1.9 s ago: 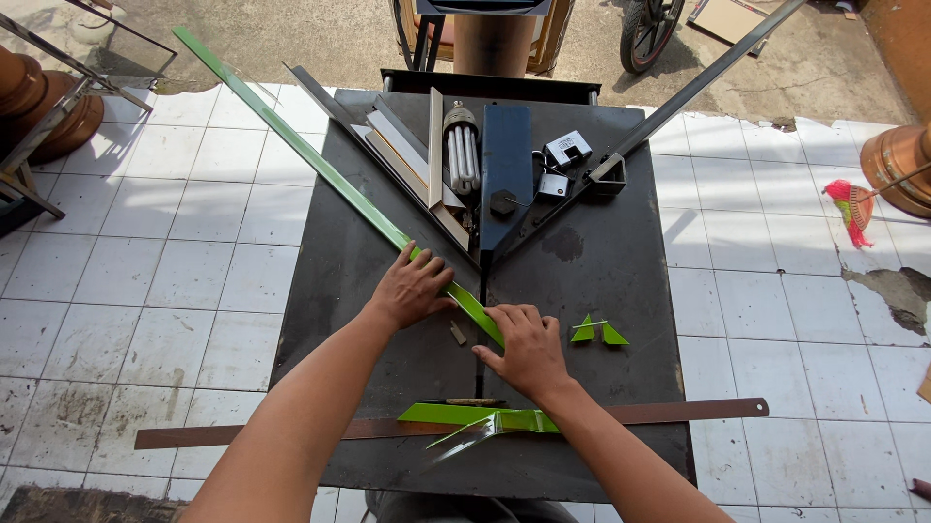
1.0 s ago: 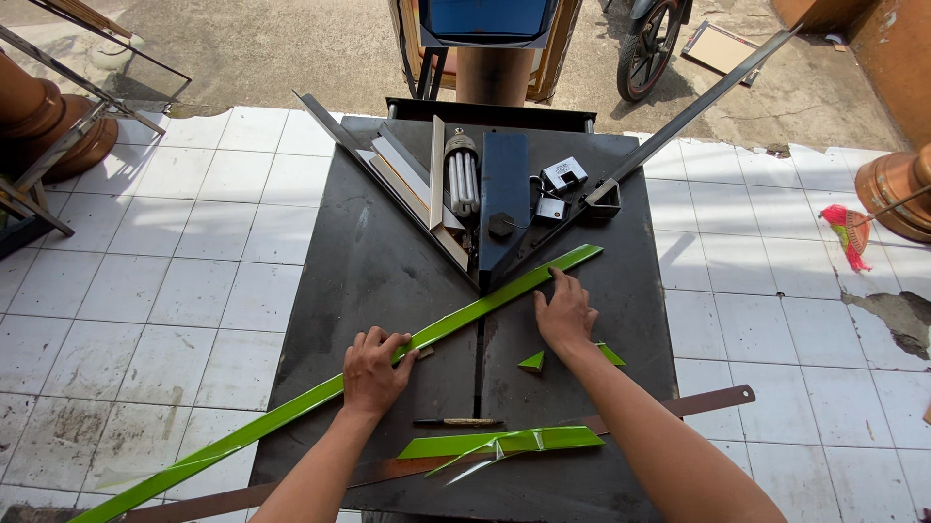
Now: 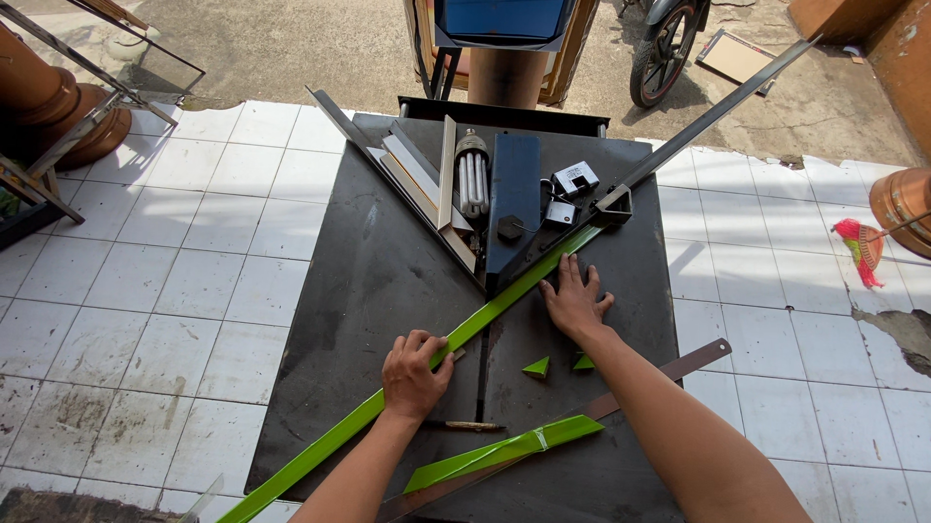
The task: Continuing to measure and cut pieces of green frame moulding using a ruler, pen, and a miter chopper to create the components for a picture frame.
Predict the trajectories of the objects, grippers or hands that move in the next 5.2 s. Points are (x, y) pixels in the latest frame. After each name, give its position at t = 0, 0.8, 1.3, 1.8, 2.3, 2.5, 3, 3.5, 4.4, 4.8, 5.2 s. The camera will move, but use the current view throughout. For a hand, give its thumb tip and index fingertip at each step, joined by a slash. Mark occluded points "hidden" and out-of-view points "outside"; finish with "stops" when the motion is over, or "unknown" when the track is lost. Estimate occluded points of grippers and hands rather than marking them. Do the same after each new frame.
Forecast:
long green frame moulding: (412, 373) (401, 380) (406, 375) (398, 381) (396, 382) (397, 381) (393, 340) (393, 361) (206, 437) (249, 327) (349, 252)
short mitred green moulding piece: hidden hidden hidden hidden hidden hidden hidden hidden (537, 318) (501, 429) (502, 432)
left hand: (449, 355)/(443, 346) (448, 352)/(446, 348) (448, 352)/(445, 348) (448, 350)/(445, 348) (449, 349)/(447, 347) (448, 349)/(447, 348) (456, 300)/(453, 299) (451, 325)/(448, 325) (377, 355)/(406, 322) (399, 357)/(437, 344) (441, 339)/(461, 335)
right hand: (543, 281)/(564, 257) (529, 284)/(564, 254) (528, 286)/(563, 253) (525, 286)/(563, 252) (519, 288)/(546, 258) (519, 289)/(546, 258) (520, 247)/(548, 218) (520, 267)/(547, 238) (534, 324)/(530, 310) (502, 439)/(497, 412) (495, 372)/(502, 361)

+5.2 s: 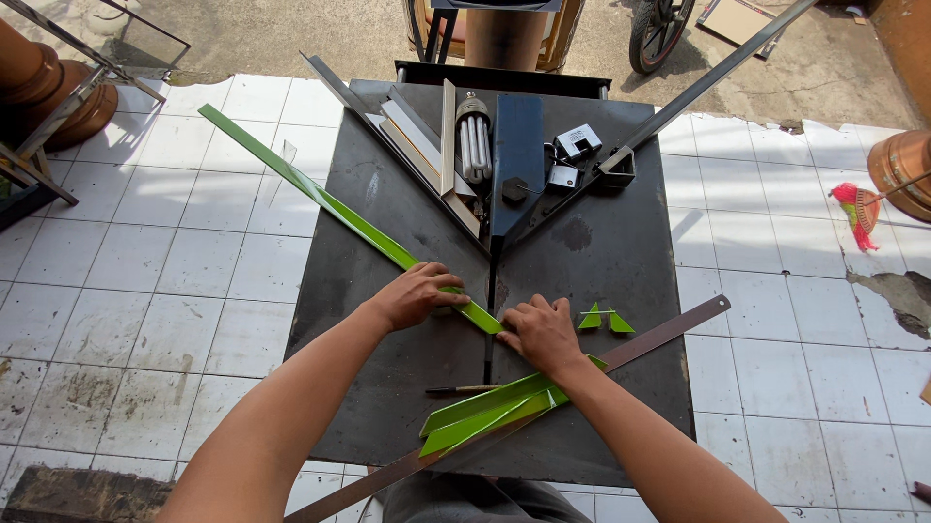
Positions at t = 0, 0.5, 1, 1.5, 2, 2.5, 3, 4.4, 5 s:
long green frame moulding: (354, 221) (354, 205) (398, 169) (395, 160) (393, 161) (393, 160) (391, 125) (334, 287) (428, 338)
left hand: (448, 305)/(466, 301) (463, 258)/(417, 233) (461, 244)/(432, 206) (457, 233)/(425, 195) (462, 236)/(427, 199) (463, 235)/(427, 197) (463, 196)/(428, 160) (462, 308)/(446, 272) (479, 306)/(478, 292)
right hand: (502, 336)/(508, 325) (506, 308)/(516, 305) (531, 269)/(535, 264) (549, 263)/(551, 243) (550, 267)/(550, 242) (548, 269)/(549, 242) (546, 228)/(546, 203) (531, 276)/(524, 262) (536, 257)/(554, 234)

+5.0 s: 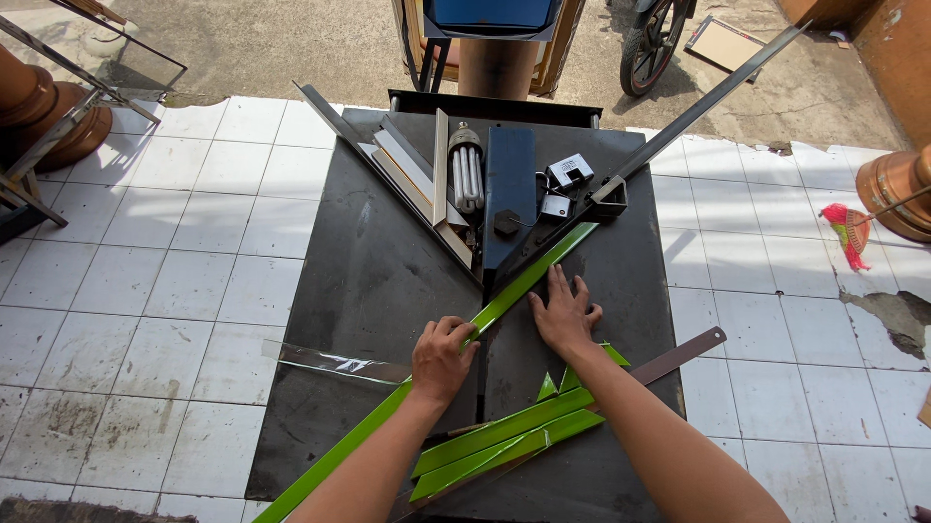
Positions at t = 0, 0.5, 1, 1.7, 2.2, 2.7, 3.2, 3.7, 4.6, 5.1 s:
long green frame moulding: (422, 378) (430, 358) (429, 356) (430, 344) (437, 310) (372, 402) (300, 357) (388, 303) (403, 279) (423, 235)
short mitred green moulding piece: hidden hidden hidden hidden hidden (545, 266) (508, 383) (506, 419) stops
left hand: (474, 344)/(473, 330) (463, 346)/(463, 323) (464, 339)/(462, 338) (456, 336)/(455, 338) (457, 303)/(453, 306) (435, 356)/(446, 340) (372, 352)/(397, 333) (438, 336)/(462, 324) (464, 339)/(434, 301) (457, 301)/(446, 260)
right hand: (532, 292)/(550, 268) (534, 275)/(557, 254) (531, 277)/(546, 255) (526, 273)/(545, 247) (522, 245)/(542, 223) (530, 288)/(544, 264) (519, 381)/(498, 376) (487, 367)/(489, 331) (488, 344)/(498, 335) (537, 301)/(547, 276)

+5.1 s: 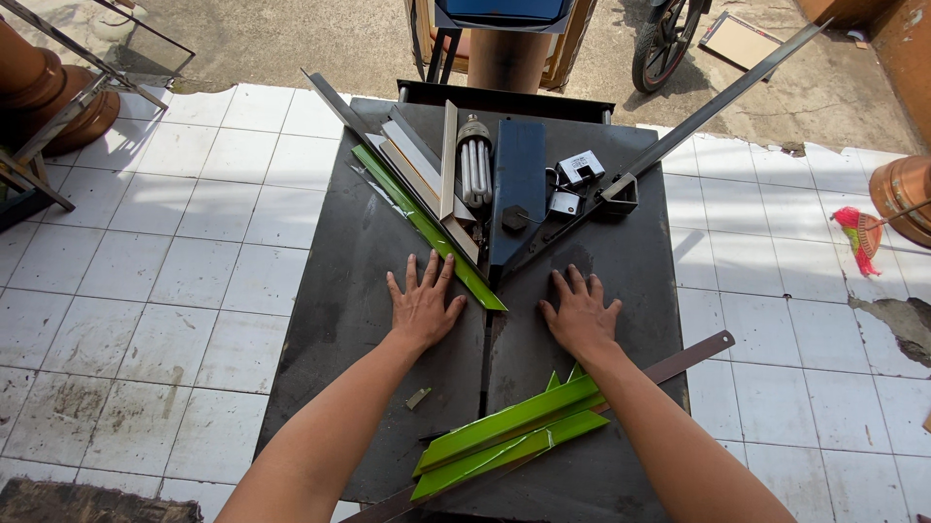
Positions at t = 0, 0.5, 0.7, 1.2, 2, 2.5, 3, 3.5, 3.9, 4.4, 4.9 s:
left hand: (462, 298)/(452, 256) (459, 294)/(432, 231) (461, 298)/(437, 241) (461, 304)/(453, 253) (459, 304)/(446, 254) (456, 303)/(448, 253) (451, 303)/(455, 280) (459, 311)/(462, 272) (466, 318)/(467, 277) (468, 321)/(458, 266) (469, 316)/(455, 267)

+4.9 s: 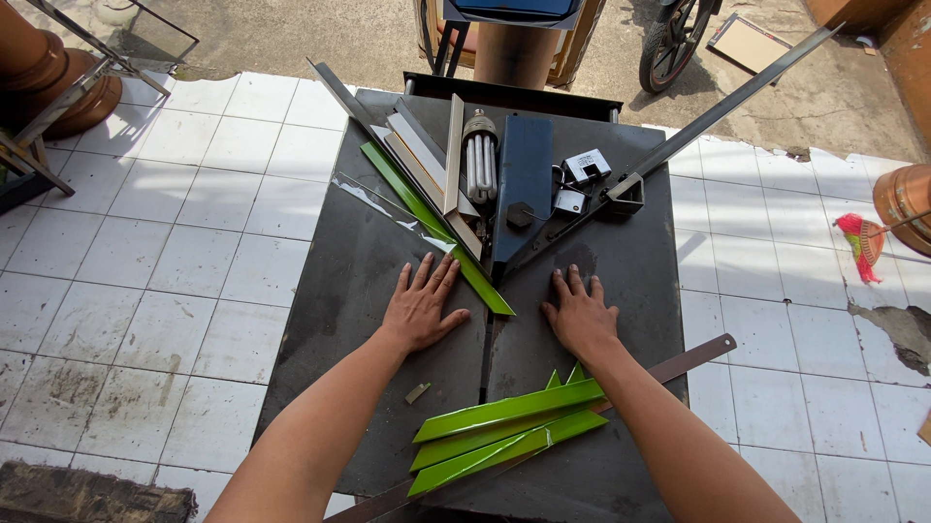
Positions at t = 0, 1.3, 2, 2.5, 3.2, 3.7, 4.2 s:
long green frame moulding: (436, 231) (431, 216) (425, 226) (408, 293) (482, 311) (516, 286) (524, 279)
clear plastic film strip: (378, 206) (378, 206) (378, 206) (378, 206) (270, 289) (232, 283) hidden
left hand: (470, 313)/(458, 263) (466, 302)/(460, 253) (422, 268)/(433, 229) (439, 305)/(434, 290) (261, 284)/(202, 250) (450, 352)/(446, 330) (450, 348)/(456, 323)
right hand: (547, 303)/(557, 273) (550, 294)/(555, 264) (513, 351)/(514, 348) (508, 342)/(514, 342) (530, 312)/(525, 290) (536, 294)/(555, 265) (538, 277)/(561, 253)

